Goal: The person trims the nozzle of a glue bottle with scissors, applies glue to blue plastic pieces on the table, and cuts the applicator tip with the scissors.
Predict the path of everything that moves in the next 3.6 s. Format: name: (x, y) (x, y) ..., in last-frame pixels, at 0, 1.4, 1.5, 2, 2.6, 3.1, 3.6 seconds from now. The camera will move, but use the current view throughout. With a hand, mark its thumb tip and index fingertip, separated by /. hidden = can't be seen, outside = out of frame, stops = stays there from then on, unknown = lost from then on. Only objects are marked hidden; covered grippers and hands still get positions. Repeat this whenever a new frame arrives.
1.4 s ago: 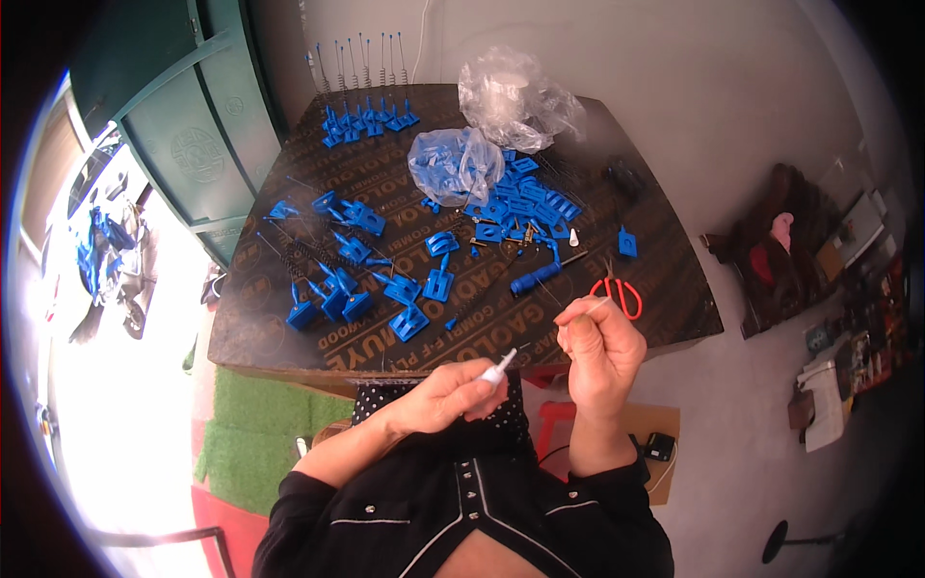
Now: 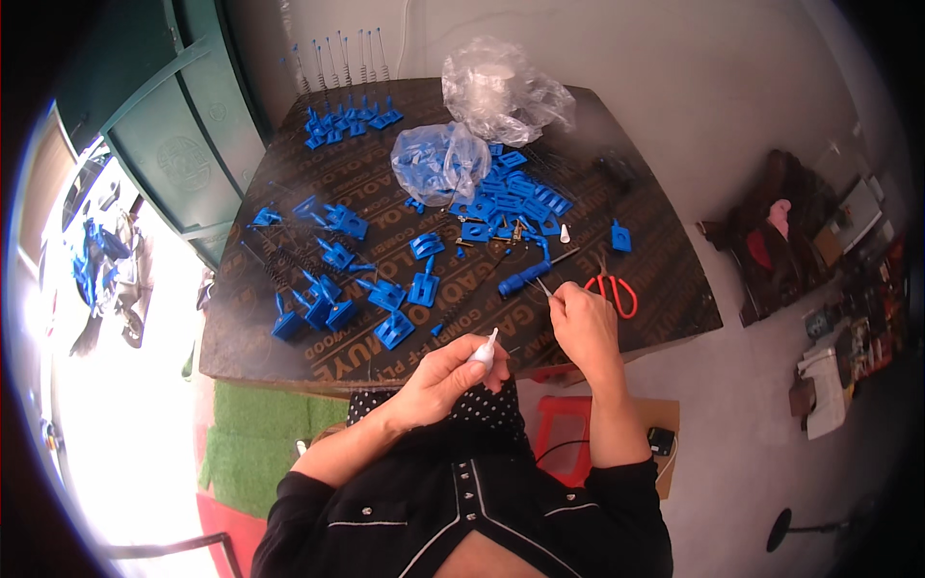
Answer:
small white glue bottle: (483, 355) (485, 378) (486, 379) (488, 384) (485, 381) (478, 374) (480, 371)
translucent glue applicator tip: (545, 289) (559, 304) stops
thin metal wire: (512, 350) hidden hidden hidden hidden (504, 369) hidden
left hand: (484, 367)/(504, 356) (483, 389)/(505, 373) (484, 390)/(506, 374) (488, 395)/(506, 382) (483, 387)/(504, 380) (477, 386)/(499, 373) (482, 386)/(498, 368)
right hand: (551, 298)/(561, 303) (523, 369)/(523, 361) (521, 373)/(521, 365) (526, 375)/(528, 374) (523, 371)/(524, 372) (519, 368)/(518, 356) (514, 368)/(512, 364)

